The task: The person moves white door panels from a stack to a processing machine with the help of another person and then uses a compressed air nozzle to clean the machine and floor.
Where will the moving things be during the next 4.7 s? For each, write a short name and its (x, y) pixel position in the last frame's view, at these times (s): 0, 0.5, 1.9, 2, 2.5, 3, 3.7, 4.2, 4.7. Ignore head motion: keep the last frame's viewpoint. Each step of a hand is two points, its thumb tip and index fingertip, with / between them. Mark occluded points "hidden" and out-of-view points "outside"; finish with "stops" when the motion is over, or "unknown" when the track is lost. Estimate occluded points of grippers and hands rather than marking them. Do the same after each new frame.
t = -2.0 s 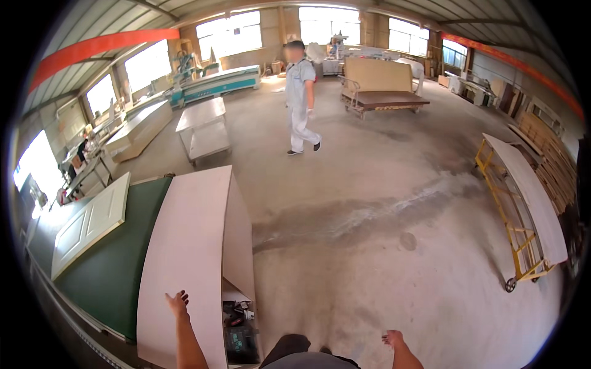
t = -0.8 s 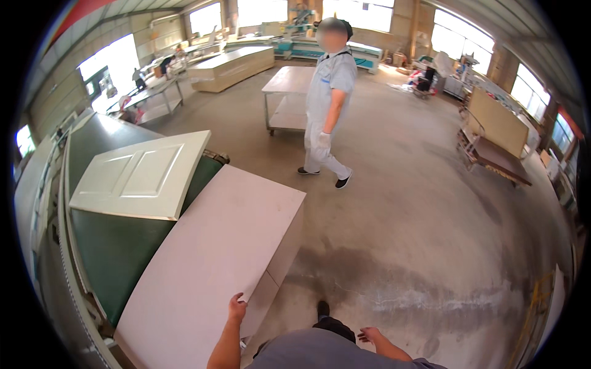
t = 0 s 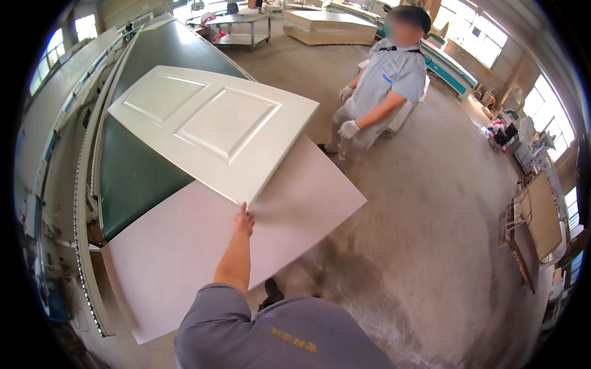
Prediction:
white door panel: (205, 117) (198, 130) (169, 236) (162, 250) (190, 316) (205, 364) outside hidden hidden
left hand: (245, 204)/(246, 211) (266, 223)/(266, 223) (173, 361)/(185, 357) (169, 367)/(179, 362) outside outside outside unknown
right hand: (370, 339)/(367, 340) (369, 332)/(367, 332) (329, 305)/(339, 304) (327, 325)/(335, 323) outside outside unknown

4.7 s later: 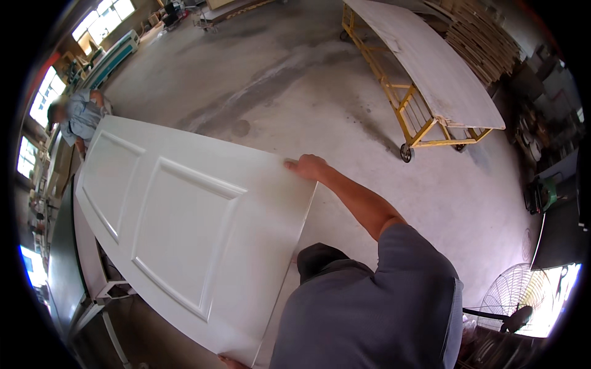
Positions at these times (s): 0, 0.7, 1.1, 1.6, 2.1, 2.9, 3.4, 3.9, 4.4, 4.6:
white door panel: (159, 210) (230, 246) (303, 269) (399, 232) (348, 303) outside outside outside outside outside
left hand: (220, 353)/(224, 348) (371, 357)/(368, 350) (430, 309)/(427, 305) (482, 260)/(476, 259) (474, 282)/(469, 277) outside outside outside stops
right hand: (288, 164)/(305, 168) (391, 154)/(397, 157) (404, 127)/(402, 129) (421, 109)/(417, 112) (389, 113)/(386, 116) (320, 209)/(328, 202) (280, 274)/(292, 256) (269, 290)/(277, 273) (265, 301)/(274, 279) (263, 303)/(273, 281)

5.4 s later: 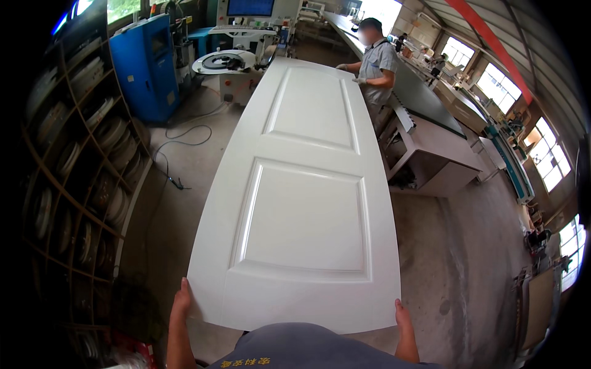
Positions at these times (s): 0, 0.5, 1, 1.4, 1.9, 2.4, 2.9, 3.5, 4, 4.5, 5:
white door panel: (309, 155) (310, 153) (310, 145) (316, 133) (314, 121) (312, 111) (311, 96) (313, 80) (311, 74) (308, 71) (307, 67)
left hand: (184, 277)/(187, 292) (186, 273)/(189, 287) (192, 266)/(195, 280) (216, 252)/(219, 270) (211, 229)/(214, 247) (217, 206)/(218, 226) (223, 174)/(223, 193) (232, 143)/(230, 161) (241, 126)/(242, 139) (245, 111)/(250, 121) (248, 121)/(253, 128)
right hand: (397, 300)/(396, 306) (398, 295)/(396, 303) (402, 282)/(400, 290) (416, 258)/(413, 265) (410, 247)/(407, 259) (405, 224)/(405, 238) (395, 199)/(396, 213) (385, 168)/(386, 181) (383, 150)/(388, 163) (381, 135)/(384, 148) (376, 120)/(379, 131)

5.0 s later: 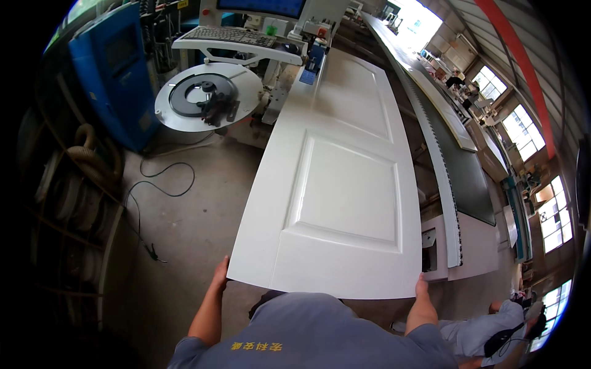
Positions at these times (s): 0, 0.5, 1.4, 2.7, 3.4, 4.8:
white door panel: (349, 148) (347, 131) (343, 109) (348, 99) (349, 86) (418, 74)
left hand: (227, 257)/(236, 262) (234, 277)/(237, 284) (251, 206)/(252, 211) (262, 184)/(264, 186) (256, 177)/(255, 181) (308, 178)/(304, 183)
right hand: (421, 271)/(417, 280) (423, 243)/(422, 254) (422, 200)/(419, 212) (416, 149)/(415, 161) (405, 131)/(404, 140) (382, 266)/(380, 265)

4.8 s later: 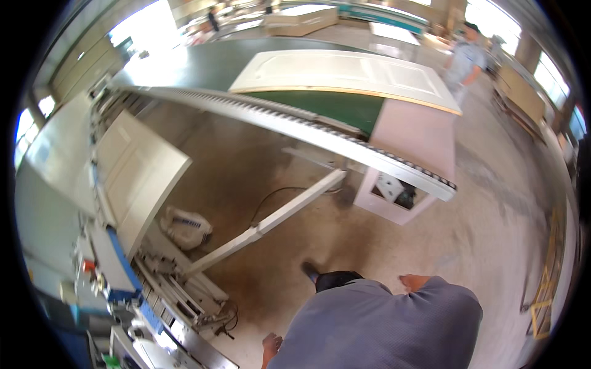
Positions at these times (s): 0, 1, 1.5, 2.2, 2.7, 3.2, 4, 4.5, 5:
white door panel: (346, 76) (346, 76) (451, 97) (444, 131) (469, 149) (490, 171) (519, 198) (558, 239) (569, 263)
left hand: (273, 334)/(276, 334) (482, 165)/(481, 169) (494, 148)/(493, 150) (485, 234)/(478, 241) (487, 258)/(478, 267) (486, 280)/(475, 290) (514, 300)/(506, 307) unknown
right hand: (401, 283)/(397, 279) (493, 311)/(483, 314) (528, 245)/(522, 254) (504, 151)/(502, 150) (510, 177)/(505, 185) (521, 205)/(516, 211) (541, 225)/(537, 228) (554, 242)/(549, 242) (567, 241)/(562, 243)

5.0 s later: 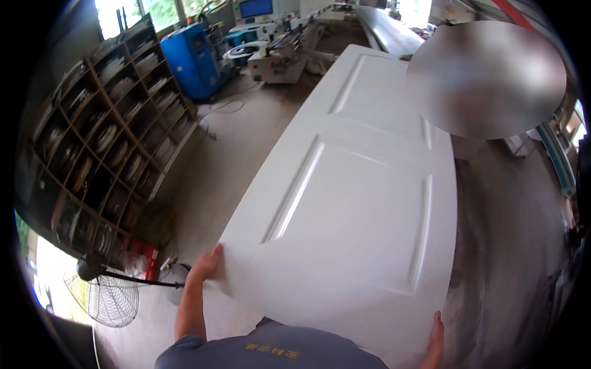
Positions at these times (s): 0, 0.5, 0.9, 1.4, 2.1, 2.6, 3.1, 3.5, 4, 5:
white door panel: (377, 148) (309, 146) (268, 129) (265, 98) (269, 74) (272, 69) (275, 65) (278, 62) (283, 57) (293, 52)
left hand: (220, 245)/(215, 255) (180, 266)/(181, 276) (169, 243)/(170, 254) (168, 192)/(168, 207) (188, 141)/(187, 157) (197, 127)/(194, 142) (202, 122)/(200, 136) (207, 117)/(204, 131) (216, 108)/(214, 120) (236, 84)/(236, 94)
right hand: (441, 312)/(431, 315) (413, 317)/(402, 316) (378, 283)/(368, 284) (340, 222)/(349, 234) (327, 153)/(339, 170) (333, 139)/(343, 154) (335, 136)/(342, 148) (336, 132)/(339, 145) (334, 114)/(337, 127) (347, 91)/(349, 100)

